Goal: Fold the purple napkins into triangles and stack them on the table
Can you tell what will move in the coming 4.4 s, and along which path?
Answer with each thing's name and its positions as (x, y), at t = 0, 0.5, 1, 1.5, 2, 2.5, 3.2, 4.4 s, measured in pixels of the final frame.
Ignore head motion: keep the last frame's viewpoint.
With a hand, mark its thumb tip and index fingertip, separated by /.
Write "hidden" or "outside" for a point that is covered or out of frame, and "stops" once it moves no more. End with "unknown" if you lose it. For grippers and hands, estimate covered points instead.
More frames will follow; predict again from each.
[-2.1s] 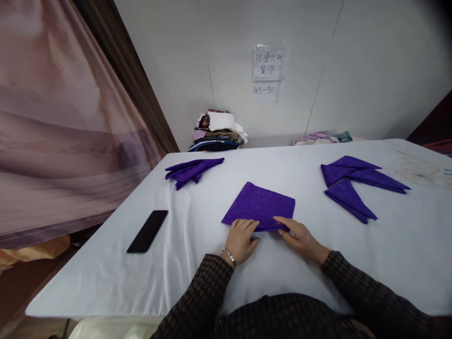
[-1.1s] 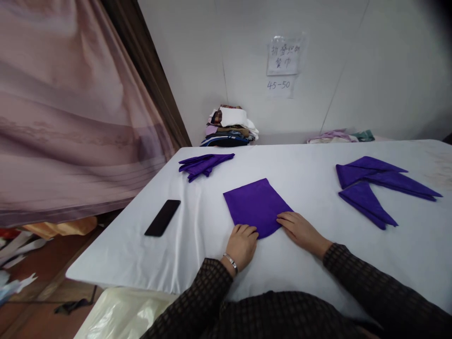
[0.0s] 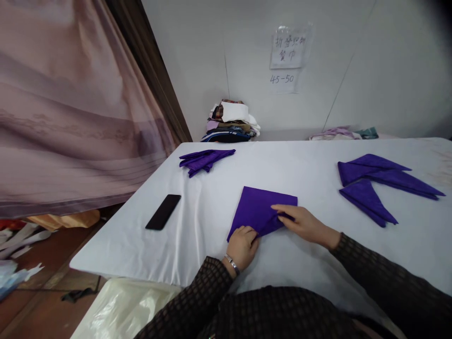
purple cloth napkin: (260, 210) (256, 209) (257, 208) (255, 206) (255, 207) (256, 206) (259, 202) (256, 201)
left hand: (257, 238)/(259, 238) (242, 227)/(237, 211) (242, 227)/(237, 211) (234, 229)/(230, 216) (232, 229)/(229, 218) (243, 226)/(243, 214) (259, 231)/(250, 211) (256, 228)/(250, 210)
right hand: (281, 218)/(269, 207) (249, 196)/(246, 187) (255, 193)/(251, 185) (253, 192)/(250, 185) (252, 191)/(252, 184) (252, 191)/(253, 186) (241, 212)/(237, 198) (277, 204)/(271, 191)

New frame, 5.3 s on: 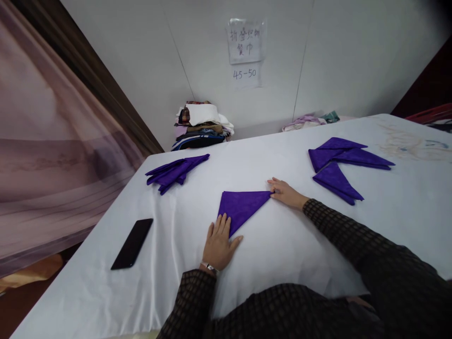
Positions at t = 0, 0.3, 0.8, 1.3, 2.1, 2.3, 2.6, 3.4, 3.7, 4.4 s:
purple cloth napkin: (239, 206) (239, 206) (239, 206) (239, 207) (238, 206) (237, 207) (236, 209) (236, 214) (239, 219) (237, 219)
left hand: (240, 237)/(231, 218) (240, 237)/(231, 218) (240, 237)/(231, 218) (241, 237)/(230, 218) (241, 236)/(231, 218) (242, 237)/(231, 219) (242, 238)/(231, 219) (211, 252)/(220, 236) (223, 261)/(235, 251) (223, 259)/(230, 250)
right hand: (272, 196)/(271, 195) (271, 192)/(271, 193) (269, 191)/(272, 193) (264, 194)/(260, 190) (257, 201)/(252, 189) (253, 204)/(248, 189) (231, 223)/(226, 205) (227, 219)/(223, 203) (231, 230)/(222, 213) (229, 225)/(222, 208)

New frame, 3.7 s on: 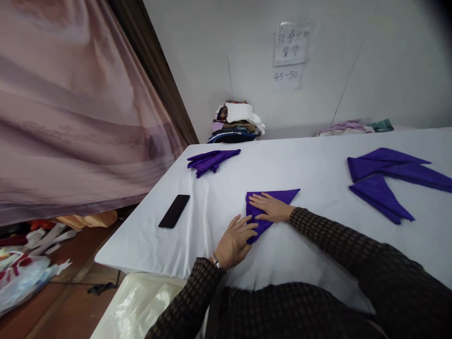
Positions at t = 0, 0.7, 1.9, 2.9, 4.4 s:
left hand: (247, 241)/(258, 235) (246, 240)/(254, 233) (242, 228)/(255, 217) (247, 199)/(248, 195) (245, 200)/(248, 196)
right hand: (255, 218)/(248, 202) (253, 214)/(248, 198) (253, 212)/(248, 198) (255, 196)/(254, 196) (253, 193)/(253, 195)

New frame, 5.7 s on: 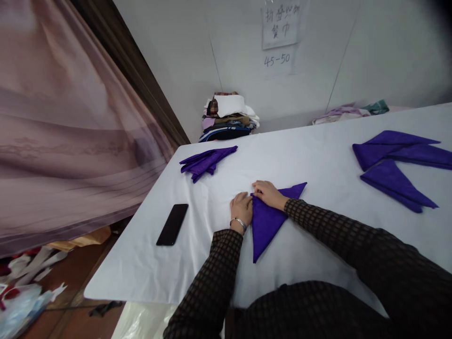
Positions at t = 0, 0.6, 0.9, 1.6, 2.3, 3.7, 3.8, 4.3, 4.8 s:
purple cloth napkin: (269, 217) (268, 214) (266, 213) (268, 211) (268, 211) (268, 213) (269, 213) (273, 210) (287, 210)
left hand: (250, 201)/(254, 198) (253, 202)/(253, 197) (253, 201)/(253, 196) (253, 201)/(254, 196) (254, 202)/(255, 197) (246, 235)/(263, 224) (249, 241)/(265, 230) (267, 236)/(275, 232) (286, 209)/(286, 207)
right hand: (254, 194)/(256, 196) (255, 196)/(252, 193) (280, 212)/(272, 197) (307, 186)/(301, 181) (307, 187)/(306, 189) (258, 215)/(253, 199) (258, 215)/(253, 199) (261, 213)/(254, 200) (292, 221)/(283, 202)

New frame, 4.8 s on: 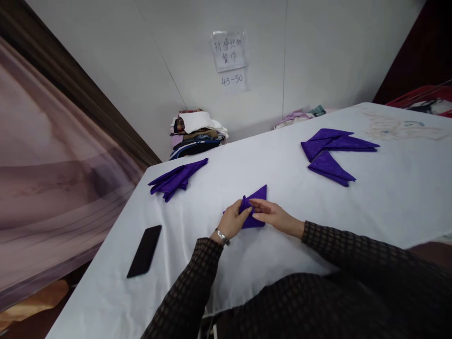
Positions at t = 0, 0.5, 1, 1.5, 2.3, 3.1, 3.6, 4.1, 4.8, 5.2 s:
purple cloth napkin: (251, 208) (252, 208) (251, 223) (254, 211) (253, 207) stops
left hand: (251, 208)/(252, 206) (249, 204)/(250, 202) (256, 213)/(260, 205) (249, 206)/(253, 203) (247, 209)/(247, 200) (247, 210)/(247, 202) (247, 209)/(246, 200) (243, 209)/(242, 198) (242, 208)/(241, 197) (235, 208)/(232, 201)
right hand: (255, 217)/(248, 202) (251, 224)/(246, 219) (261, 245)/(250, 247) (260, 215)/(257, 217) (257, 194)/(256, 192) (256, 189)/(253, 180) (260, 187)/(261, 188) (255, 183)/(256, 184) stops

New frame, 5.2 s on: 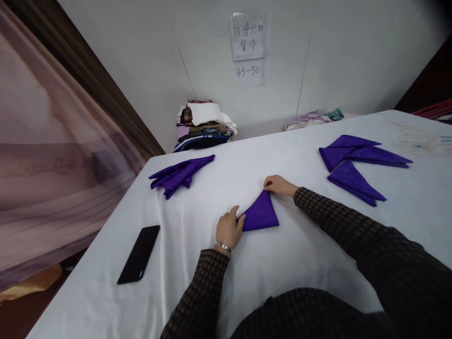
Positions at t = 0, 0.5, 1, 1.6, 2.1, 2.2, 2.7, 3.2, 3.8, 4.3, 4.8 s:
purple cloth napkin: (262, 214) (274, 219) (274, 218) (277, 219) (277, 219) (277, 218) (277, 219) (280, 217) (280, 217) (274, 215) (276, 214)
left hand: (243, 216)/(239, 207) (249, 227)/(248, 215) (247, 228)/(245, 221) (249, 229)/(251, 232) (250, 227)/(251, 230) (249, 225)/(251, 230) (248, 223)/(249, 228) (250, 224)/(251, 227) (249, 220)/(252, 225) (245, 217)/(246, 222) (282, 219)/(278, 203)
right hand: (265, 189)/(265, 190) (284, 194)/(284, 194) (286, 193)/(284, 191) (286, 192)/(283, 187) (285, 192)/(282, 186) (285, 192)/(282, 186) stops

